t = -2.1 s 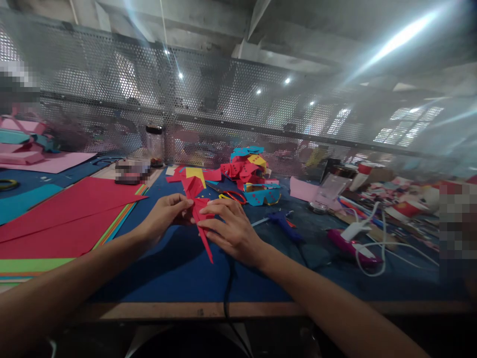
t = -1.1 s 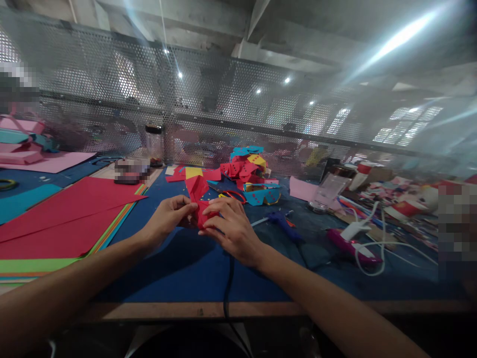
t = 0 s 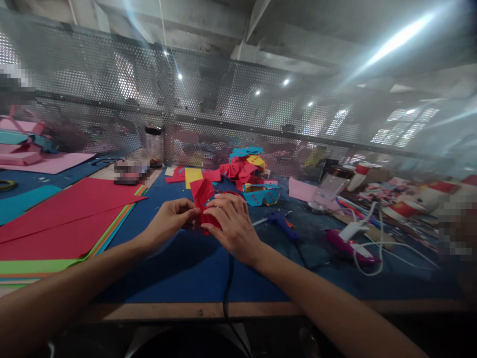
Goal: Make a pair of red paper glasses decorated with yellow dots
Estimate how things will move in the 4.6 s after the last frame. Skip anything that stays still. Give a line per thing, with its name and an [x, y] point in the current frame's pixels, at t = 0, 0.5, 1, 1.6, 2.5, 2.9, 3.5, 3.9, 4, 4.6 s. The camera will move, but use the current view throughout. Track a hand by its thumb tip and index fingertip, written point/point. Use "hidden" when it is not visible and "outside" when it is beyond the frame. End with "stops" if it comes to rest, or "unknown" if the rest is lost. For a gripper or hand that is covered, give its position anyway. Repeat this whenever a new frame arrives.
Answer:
red paper glasses: [204, 208] [204, 208] [204, 207] [204, 207] [203, 208] [203, 209] [198, 198] stops
left hand: [206, 211]/[198, 216] [208, 212]/[200, 215] [208, 214]/[201, 215] [205, 211]/[200, 215] [207, 216]/[202, 218] [208, 216]/[201, 219] [199, 198]/[194, 205] stops
right hand: [203, 224]/[203, 213] [204, 226]/[202, 214] [203, 226]/[202, 215] [204, 226]/[203, 214] [202, 227]/[200, 218] [202, 227]/[200, 219] [201, 217]/[205, 225] stops

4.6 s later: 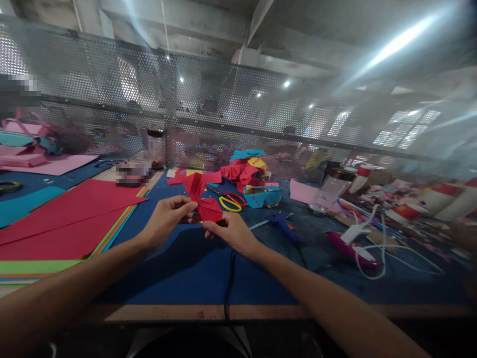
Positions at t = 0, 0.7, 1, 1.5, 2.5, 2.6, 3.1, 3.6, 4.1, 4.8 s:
left hand: [202, 203]/[196, 210] [202, 205]/[196, 213] [206, 209]/[199, 216] [202, 203]/[194, 212] [202, 206]/[198, 212] [203, 206]/[197, 212] [205, 214]/[198, 214] [206, 219]/[200, 217] [205, 220]/[201, 218] [206, 213]/[199, 217]

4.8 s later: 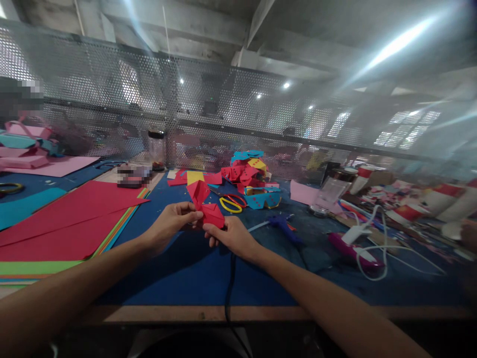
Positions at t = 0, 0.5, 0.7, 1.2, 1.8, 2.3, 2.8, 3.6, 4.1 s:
red paper glasses: [203, 206] [203, 207] [203, 207] [199, 207] [197, 210] [195, 212] [195, 213] [200, 204] [201, 204]
left hand: [206, 214]/[199, 218] [204, 209]/[197, 220] [204, 208]/[197, 218] [200, 201]/[190, 213] [192, 195]/[186, 203] [188, 190]/[186, 196] [188, 191]/[188, 196] [204, 211]/[197, 218] [204, 209]/[199, 216]
right hand: [201, 224]/[206, 238] [202, 226]/[206, 240] [201, 225]/[207, 240] [202, 227]/[208, 242] [200, 230]/[206, 244] [199, 233]/[206, 248] [200, 235]/[205, 247] [207, 216]/[209, 235] [208, 216]/[214, 230]

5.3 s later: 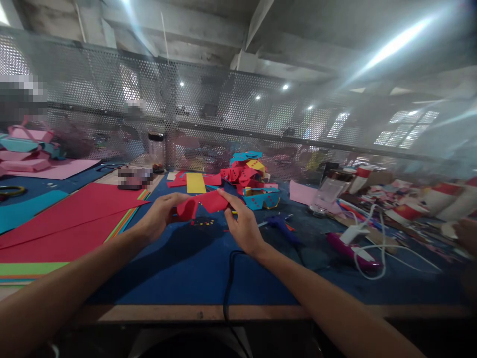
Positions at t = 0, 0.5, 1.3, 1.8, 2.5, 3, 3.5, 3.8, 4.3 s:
red paper glasses: [199, 202] [201, 213] [188, 208] [183, 208] stops
blue hot glue gun: [281, 225] [281, 225] [281, 225] [281, 225] [281, 225] [294, 213] [298, 204] [295, 202] [293, 203]
left hand: [189, 199]/[192, 201] [198, 207]/[194, 211] [184, 204]/[181, 208] [178, 203]/[175, 206] stops
right hand: [228, 207]/[215, 188] [225, 198]/[218, 203] [241, 188]/[238, 188] [281, 201]/[274, 202] [290, 234]/[291, 231] [299, 223]/[296, 222] [296, 222]/[299, 220] [295, 228]/[294, 219] [291, 226]/[293, 224]

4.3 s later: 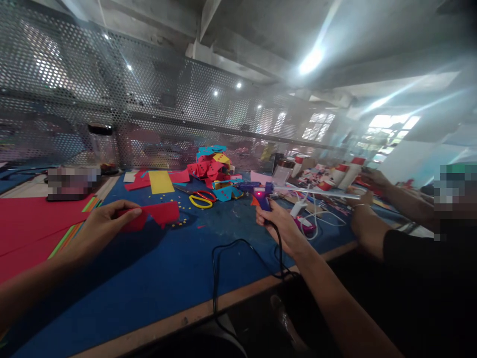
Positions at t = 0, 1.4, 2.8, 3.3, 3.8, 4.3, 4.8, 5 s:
red paper glasses: [151, 213] [142, 204] [145, 209] [145, 209] [145, 209] [145, 209] [145, 208] [141, 205]
blue hot glue gun: [258, 190] [203, 208] [192, 217] [192, 218] [190, 216] [191, 217] [198, 205] [202, 198]
left hand: [144, 209]/[141, 213] [136, 198]/[132, 211] [139, 203]/[136, 214] [139, 204]/[137, 214] [139, 204]/[137, 214] [140, 203]/[137, 213] [140, 202]/[137, 213] [136, 200]/[134, 209]
right hand: [258, 210]/[259, 208] [192, 215]/[195, 216] [188, 219]/[191, 220] [189, 220]/[191, 220] [184, 217]/[191, 220] [188, 219]/[191, 220] [188, 213]/[193, 217] [192, 208]/[198, 213]

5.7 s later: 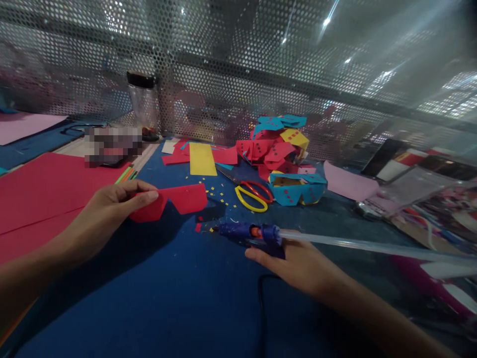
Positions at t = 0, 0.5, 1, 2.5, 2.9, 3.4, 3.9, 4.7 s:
red paper glasses: [169, 198] [169, 199] [174, 203] [181, 216] [182, 216] [179, 212] stops
blue hot glue gun: [249, 234] [248, 234] [261, 231] [249, 249] stops
small yellow paper dot: [212, 230] [211, 229] [209, 210] [203, 212] [203, 212] [201, 207] stops
left hand: [161, 191]/[158, 200] [161, 191]/[157, 201] [167, 198]/[162, 207] [171, 208]/[168, 214] stops
right hand: [245, 247]/[246, 242] [244, 246]/[243, 240] [245, 242]/[254, 244] [249, 257]/[245, 250] [252, 258]/[244, 249] [251, 259]/[245, 251] [251, 260]/[246, 254] [253, 259]/[248, 256]

